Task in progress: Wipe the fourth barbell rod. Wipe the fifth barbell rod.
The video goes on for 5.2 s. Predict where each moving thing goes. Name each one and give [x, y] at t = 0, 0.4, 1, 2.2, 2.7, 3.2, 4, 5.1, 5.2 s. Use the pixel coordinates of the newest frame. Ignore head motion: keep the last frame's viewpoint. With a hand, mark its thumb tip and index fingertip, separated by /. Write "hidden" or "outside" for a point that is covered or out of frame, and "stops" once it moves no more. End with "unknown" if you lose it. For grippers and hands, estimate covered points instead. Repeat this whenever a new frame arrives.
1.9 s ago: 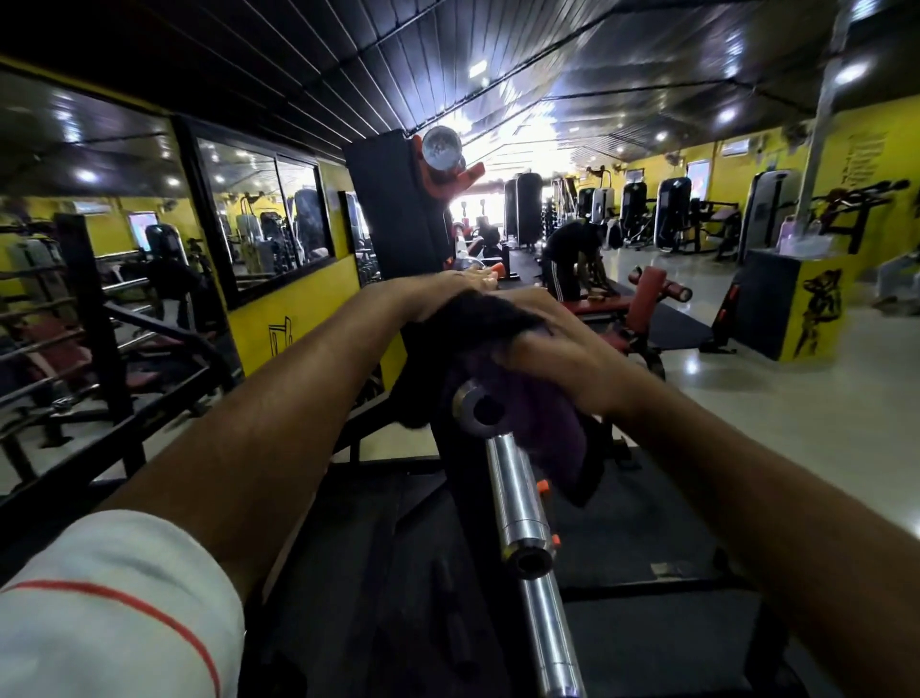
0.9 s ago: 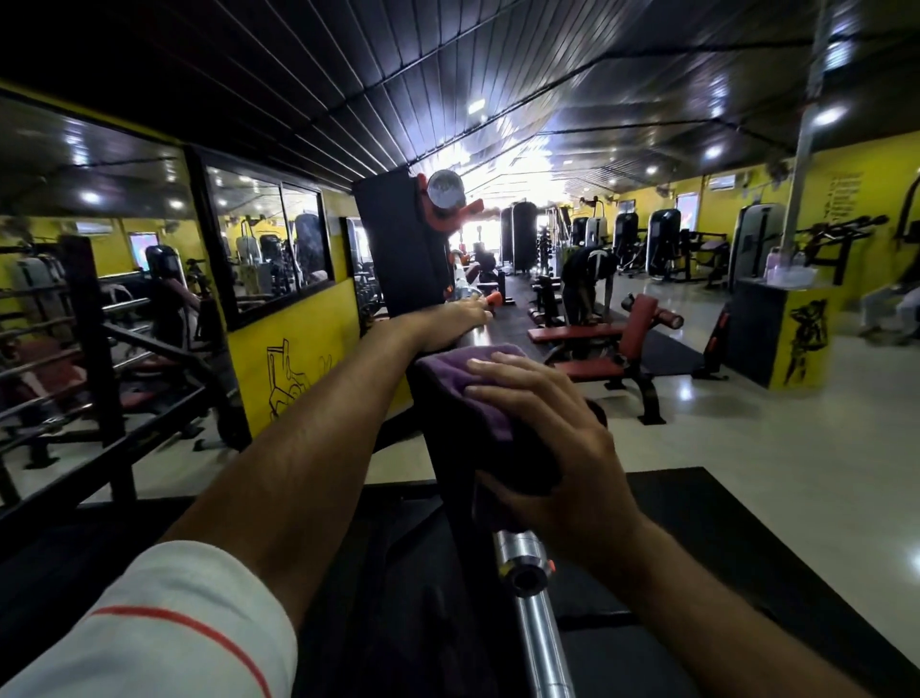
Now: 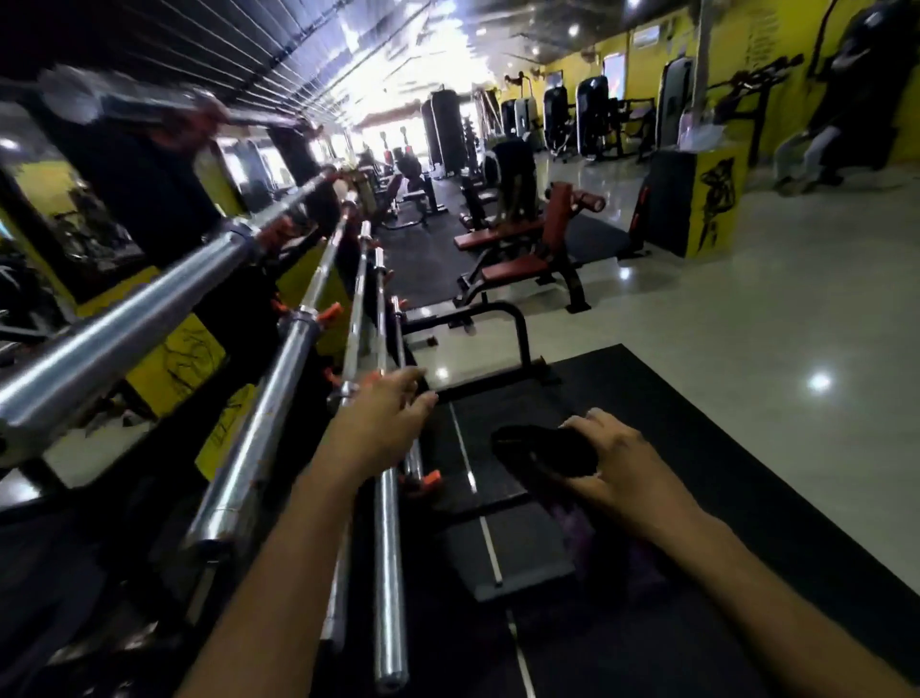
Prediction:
purple cleaning cloth with black edging: [563, 482] [846, 668] [833, 499] [792, 350] [661, 299] [572, 287] [471, 256] [393, 217] [388, 205]
left hand: [451, 406]/[442, 387] [639, 567]/[622, 554] [777, 491]/[767, 490] [698, 382]/[685, 380] [618, 346]/[604, 348] [540, 322]/[526, 324] [468, 259]/[458, 260] [379, 202]/[375, 196] [370, 199]/[366, 190]
right hand: [554, 478]/[568, 451] [777, 617]/[798, 607] [866, 496]/[866, 488] [790, 345]/[798, 345] [663, 300]/[668, 294] [570, 287]/[573, 284] [467, 247]/[466, 250] [401, 205]/[391, 210] [394, 192]/[386, 196]

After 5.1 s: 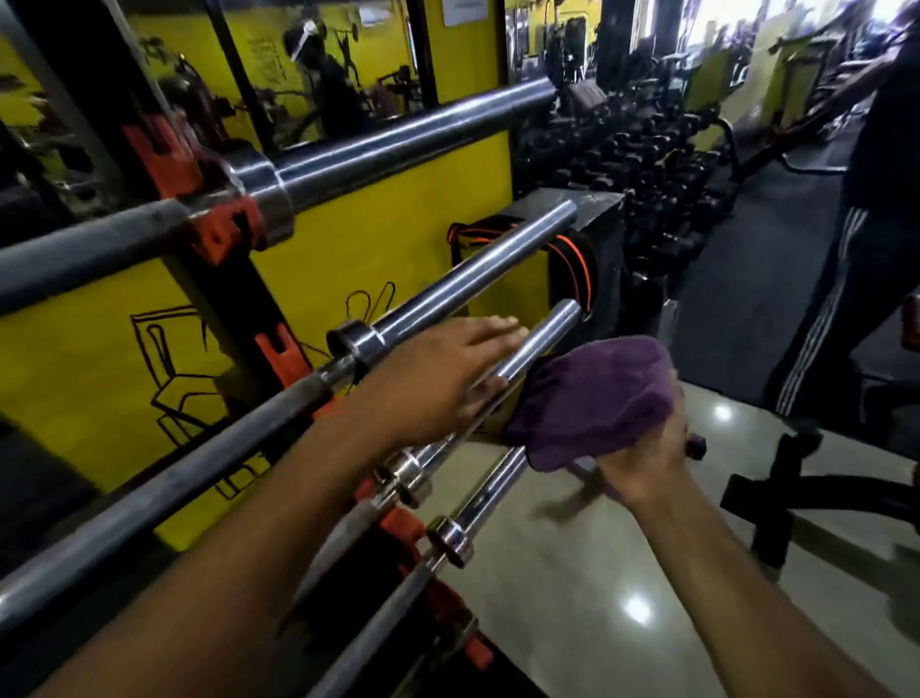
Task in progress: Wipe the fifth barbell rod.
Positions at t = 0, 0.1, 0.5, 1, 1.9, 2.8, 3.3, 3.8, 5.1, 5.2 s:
purple cleaning cloth with black edging: [592, 400] [603, 345] [531, 228] [529, 222] [508, 228] [473, 267] [473, 269] [420, 299] [411, 311] [450, 339]
left hand: [502, 374]/[519, 322] [491, 325]/[509, 269] [441, 314]/[466, 269] [447, 311]/[469, 264] [440, 303]/[453, 250] [395, 344]/[408, 302] [391, 347]/[404, 299] [350, 378]/[365, 319] [352, 379]/[368, 308] [355, 377]/[368, 304]
right hand: [669, 370]/[612, 362] [667, 300]/[624, 295] [519, 222]/[524, 216] [518, 223]/[509, 227] [479, 221]/[483, 229] [453, 287]/[449, 269] [444, 261]/[453, 262] [343, 297]/[382, 309] [409, 312]/[397, 312] [456, 328]/[432, 343]

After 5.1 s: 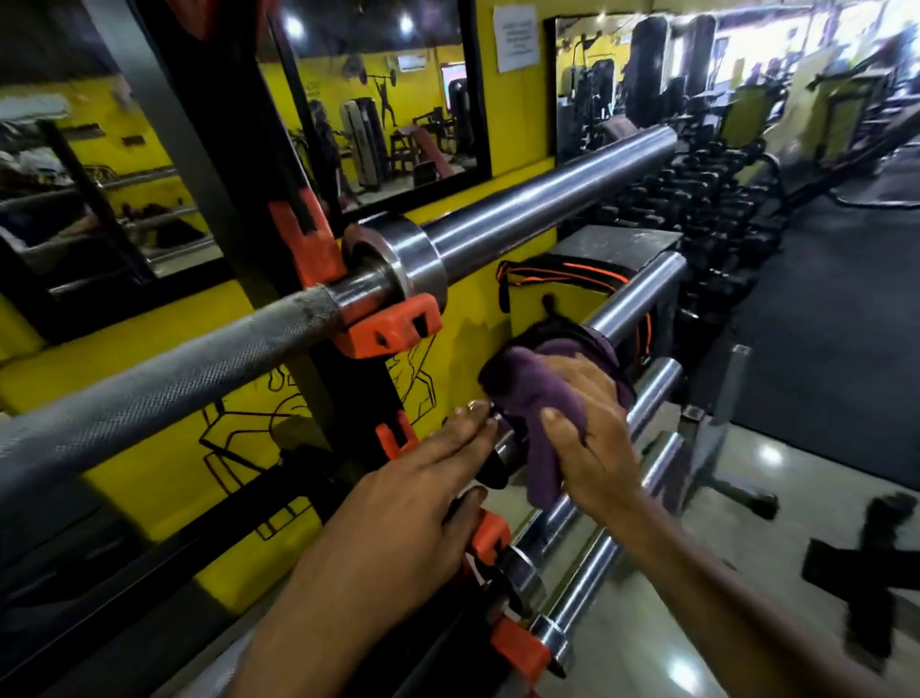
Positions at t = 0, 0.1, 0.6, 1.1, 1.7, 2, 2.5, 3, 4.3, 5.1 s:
purple cleaning cloth with black edging: [549, 399] [597, 434] [689, 499] [677, 353] [709, 366] [656, 276] [648, 282] [623, 302] [585, 340] [573, 358]
left hand: [494, 489]/[516, 403] [498, 487]/[518, 399] [690, 493]/[663, 341] [704, 342]/[676, 293] [585, 393]/[595, 320] [585, 385]/[596, 313] [586, 382]/[601, 316] [588, 380]/[602, 317] [469, 500]/[508, 420] [388, 562]/[445, 477]
right hand: [552, 402]/[528, 396] [603, 420]/[575, 437] [758, 464]/[698, 466] [776, 440]/[714, 441] [776, 343]/[713, 340] [709, 243]/[658, 263] [663, 265]/[634, 272] [645, 261]/[613, 279] [586, 312]/[563, 328] [589, 332]/[565, 342]

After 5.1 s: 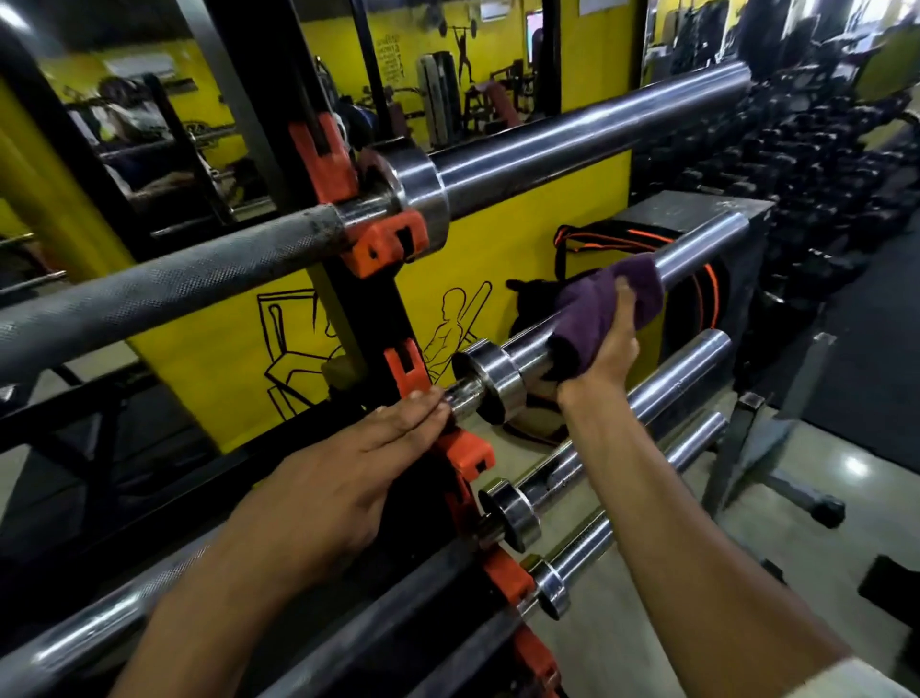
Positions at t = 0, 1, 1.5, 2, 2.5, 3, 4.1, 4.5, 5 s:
purple cleaning cloth with black edging: [597, 312] [467, 345] [527, 405] [550, 471] [466, 405] [458, 373] [168, 576] [345, 445] [336, 448]
left hand: [381, 466]/[442, 401] [355, 488]/[397, 418] [356, 482]/[395, 411] [360, 474]/[397, 411] [358, 483]/[401, 414] [352, 489]/[400, 416] outside outside outside
right hand: [613, 285]/[592, 297] [437, 346]/[458, 330] [507, 427]/[518, 390] [555, 423]/[541, 407] [440, 414]/[479, 397] [425, 358]/[467, 366] [106, 649]/[144, 556] [310, 429]/[372, 417] [295, 430]/[372, 420]

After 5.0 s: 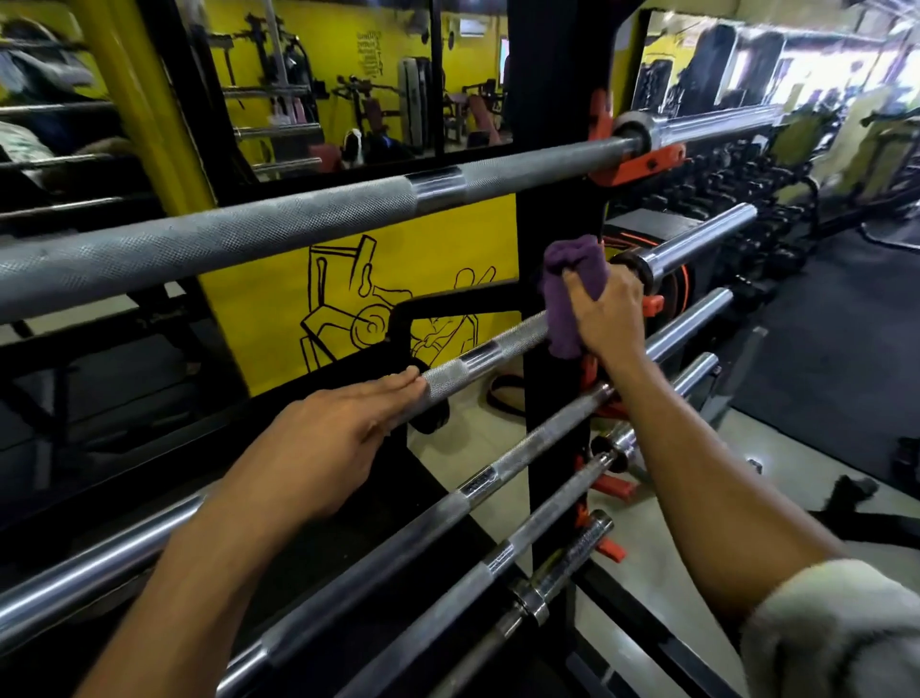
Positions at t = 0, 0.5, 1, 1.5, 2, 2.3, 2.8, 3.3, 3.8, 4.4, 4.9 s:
purple cleaning cloth with black edging: [572, 292] [570, 418] [521, 325] [512, 336] [496, 330] [463, 356] [305, 442] [391, 401] [322, 435] outside outside
left hand: [390, 415]/[431, 362] [390, 422]/[432, 363] [386, 428]/[427, 372] [386, 420]/[426, 369] [356, 434]/[393, 366] outside outside outside outside outside outside
right hand: [572, 268]/[582, 283] [602, 388]/[579, 379] [540, 293]/[510, 305] [527, 306]/[500, 325] [485, 388]/[480, 295] [443, 420]/[421, 357] [288, 517]/[263, 433] [361, 479]/[341, 407] [297, 494]/[243, 417] outside outside

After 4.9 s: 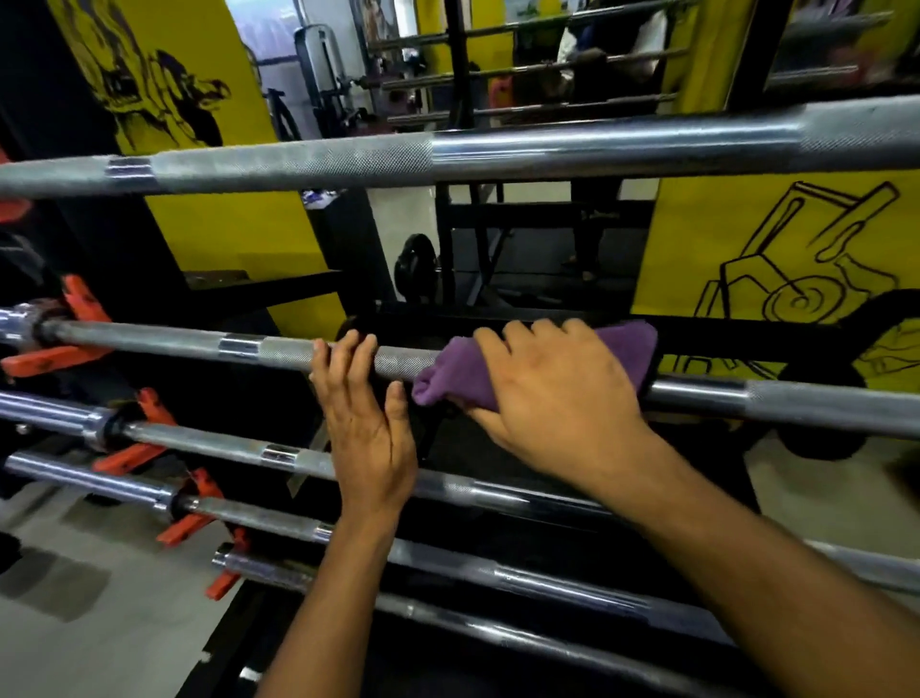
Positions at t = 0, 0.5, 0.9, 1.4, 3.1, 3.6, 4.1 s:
purple cleaning cloth with black edging: [532, 367] [540, 404] [552, 575] [604, 683] hidden hidden [768, 399]
left hand: [393, 380]/[366, 338] [483, 429]/[489, 358] [512, 495]/[554, 470] outside/[636, 669] [479, 404]/[535, 386] [479, 395]/[539, 378] [482, 388]/[542, 373]
right hand: [467, 401]/[499, 338] [499, 494]/[485, 387] [516, 588]/[518, 511] outside unknown

